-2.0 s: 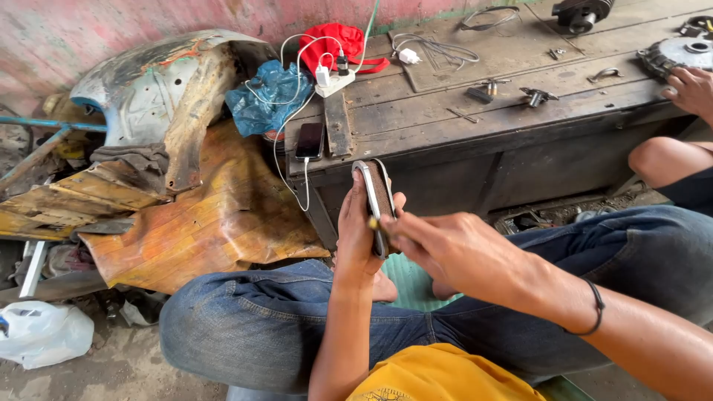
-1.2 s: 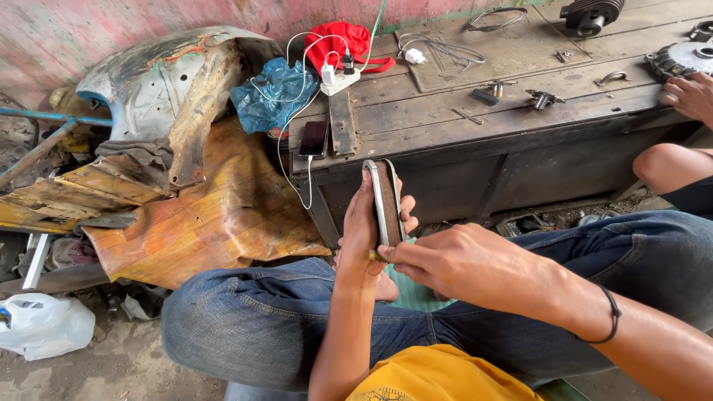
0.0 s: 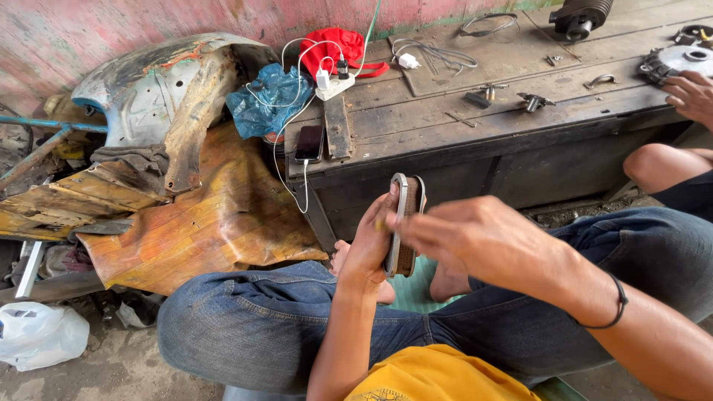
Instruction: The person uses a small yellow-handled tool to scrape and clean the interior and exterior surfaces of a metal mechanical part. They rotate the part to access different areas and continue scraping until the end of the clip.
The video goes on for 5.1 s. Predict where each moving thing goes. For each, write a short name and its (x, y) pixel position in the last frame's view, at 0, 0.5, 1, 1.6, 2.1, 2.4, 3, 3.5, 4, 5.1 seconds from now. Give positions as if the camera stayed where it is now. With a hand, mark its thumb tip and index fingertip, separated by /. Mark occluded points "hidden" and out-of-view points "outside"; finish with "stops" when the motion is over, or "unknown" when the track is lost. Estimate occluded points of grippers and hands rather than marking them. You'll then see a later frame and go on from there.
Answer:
yellow-handled scraping tool: (385, 224) (386, 207) (381, 241) (384, 245) (382, 233) (383, 225) (382, 232) (383, 236) (379, 268) (385, 238)
left hand: (396, 188)/(408, 195) (395, 197)/(407, 199) (399, 187)/(411, 195) (401, 202)/(408, 199) (400, 195)/(409, 196) (404, 194)/(413, 195) (391, 189)/(400, 194) stops
right hand: (410, 244)/(413, 243) (414, 229)/(415, 228) (404, 256)/(405, 254) (414, 257)/(414, 258) (415, 255)/(405, 248) (414, 251)/(403, 242) (411, 245)/(407, 247) (416, 253)/(401, 245) (409, 277)/(405, 272) (415, 256)/(404, 249)

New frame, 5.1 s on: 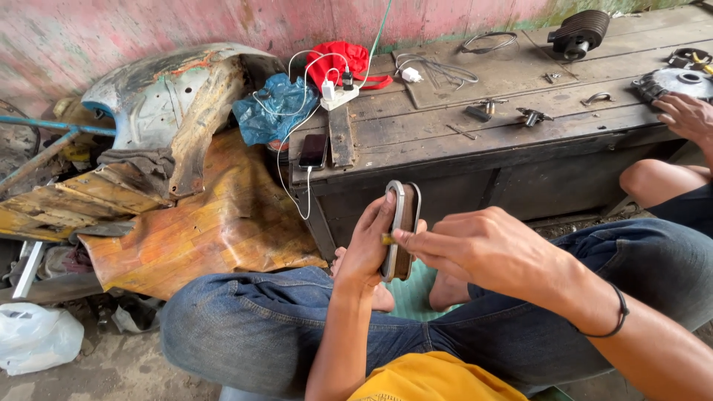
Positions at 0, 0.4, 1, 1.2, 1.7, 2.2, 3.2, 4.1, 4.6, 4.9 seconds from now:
oval metal air filter: (402, 229) (409, 228) (412, 223) (416, 221) (413, 224) (415, 227) (416, 235) (408, 228) (418, 229) (414, 224)
yellow-handled scraping tool: (389, 239) (452, 171) (420, 197) (428, 191) (424, 204) (429, 218) (426, 223) (424, 218) (421, 201) (426, 193)
left hand: (391, 194)/(398, 201) (400, 204)/(407, 187) (417, 218)/(419, 209) (422, 221)/(423, 210) (418, 220)/(418, 209) (422, 231)/(420, 218) (429, 241)/(425, 225) (415, 228)/(413, 217) (427, 223)/(420, 219) (418, 216)/(417, 208)
right hand: (418, 257)/(407, 251) (457, 183)/(453, 161) (442, 220)/(428, 200) (451, 214)/(434, 190) (450, 228)/(435, 208) (456, 239)/(436, 222) (456, 243)/(431, 221) (455, 240)/(434, 219) (447, 225)/(430, 196) (449, 216)/(436, 192)

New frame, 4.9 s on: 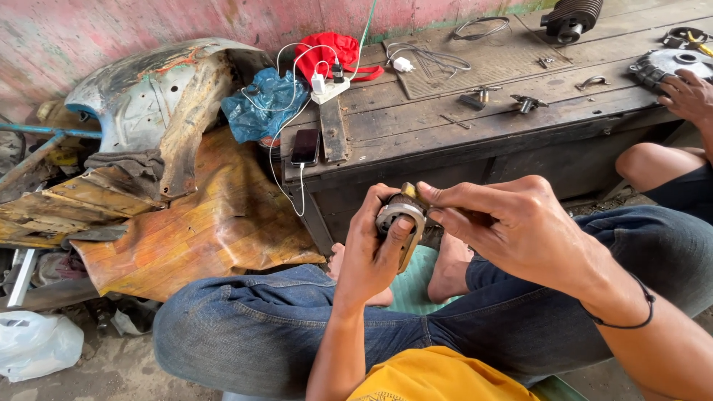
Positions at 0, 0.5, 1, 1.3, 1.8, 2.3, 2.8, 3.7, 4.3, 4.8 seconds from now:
oval metal air filter: (402, 225) (393, 221) (399, 224) (391, 224) (403, 227) (397, 224) (387, 221) (393, 221) (396, 218) (399, 212)
yellow-handled scraping tool: (413, 193) (408, 201) (409, 198) (408, 202) (408, 200) (450, 185) (466, 183) (451, 198) (446, 201) (439, 199)
left hand: (406, 216)/(405, 208) (395, 213)/(400, 204) (402, 216)/(403, 209) (397, 213)/(400, 203) (412, 223)/(409, 214) (399, 232)/(407, 211) (387, 231)/(391, 205) (389, 223)/(398, 209) (386, 226)/(403, 208) (385, 222)/(411, 202)
right hand: (437, 216)/(423, 191) (433, 224)/(416, 202) (434, 222)/(417, 199) (434, 224)/(416, 202) (435, 223)/(418, 200) (456, 202)/(446, 167) (446, 207)/(442, 162) (420, 234)/(409, 177) (414, 241)/(408, 180) (412, 244)/(409, 173)

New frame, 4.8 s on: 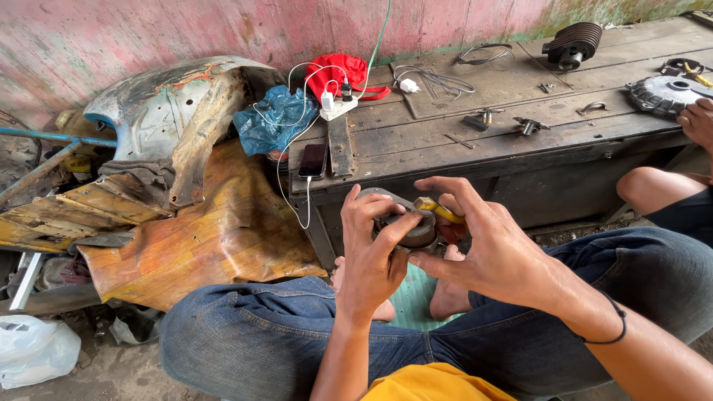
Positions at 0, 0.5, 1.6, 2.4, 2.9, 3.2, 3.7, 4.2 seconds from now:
oval metal air filter: (405, 224) (406, 227) (402, 219) (387, 217) (386, 217) (382, 219) (378, 218) (355, 211)
yellow-handled scraping tool: (444, 213) (452, 201) (468, 179) (417, 209) (413, 210) (411, 216) (406, 220) (406, 257)
left hand: (392, 234)/(418, 215) (415, 231)/(403, 214) (406, 219)/(375, 187) (389, 211)/(366, 179) (395, 214)/(364, 177) (389, 213)/(359, 177) (382, 213)/(356, 174) (349, 200)/(335, 173)
right hand: (418, 255)/(416, 187) (415, 253)/(430, 175) (459, 188)/(446, 164) (421, 227)/(414, 182) (423, 228)/(410, 197) (420, 231)/(404, 202) (415, 234)/(397, 204) (407, 267)/(387, 235)

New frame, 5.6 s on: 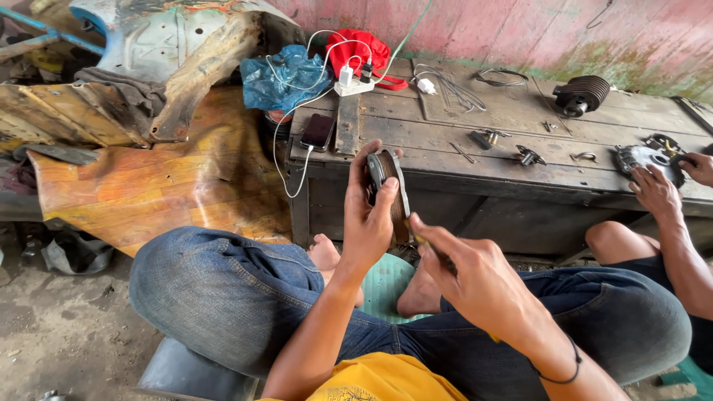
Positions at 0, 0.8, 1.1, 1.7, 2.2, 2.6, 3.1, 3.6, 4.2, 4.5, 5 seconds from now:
oval metal air filter: (389, 194) (404, 206) (408, 211) (410, 215) (407, 212) (411, 214) (414, 211) (414, 216) stops
yellow-handled scraping tool: (422, 241) (428, 233) (481, 254) (482, 247) (482, 263) (484, 253) (483, 258) (480, 255) (481, 260) (480, 259) (482, 253)
left hand: (388, 179)/(381, 147) (407, 190)/(409, 156) (411, 192)/(411, 159) (415, 198)/(416, 162) (413, 195)/(414, 160) (416, 197)/(419, 163) (422, 199)/(425, 164) stops
right hand: (426, 254)/(411, 221) (436, 245)/(419, 215) (445, 259)/(420, 248) (446, 250)/(424, 233) (441, 271)/(415, 259) (445, 256)/(422, 244) (441, 267)/(418, 258) (444, 265)/(419, 251) (444, 269)/(416, 258) (441, 271)/(417, 260) (441, 259)/(419, 252)

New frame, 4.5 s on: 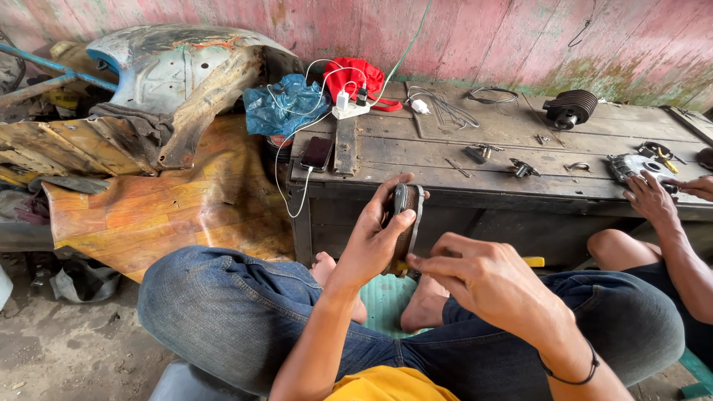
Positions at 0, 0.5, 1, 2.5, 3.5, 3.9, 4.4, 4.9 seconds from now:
yellow-handled scraping tool: (470, 264) (471, 257) (476, 254) (478, 257) (464, 270) (470, 257) (474, 252) (490, 240)
left hand: (409, 210)/(414, 177) (407, 211)/(414, 178) (406, 212)/(412, 180) (421, 221)/(425, 192) (416, 217)/(420, 187) (403, 207)/(405, 181) (406, 209)/(409, 182) (411, 211)/(421, 183)
right hand: (434, 276)/(411, 267) (433, 265)/(412, 260) (437, 262)/(424, 259) (438, 274)/(423, 272) (425, 283)/(418, 283) (429, 269)/(421, 267) (431, 259)/(427, 260) (446, 237)/(434, 234)

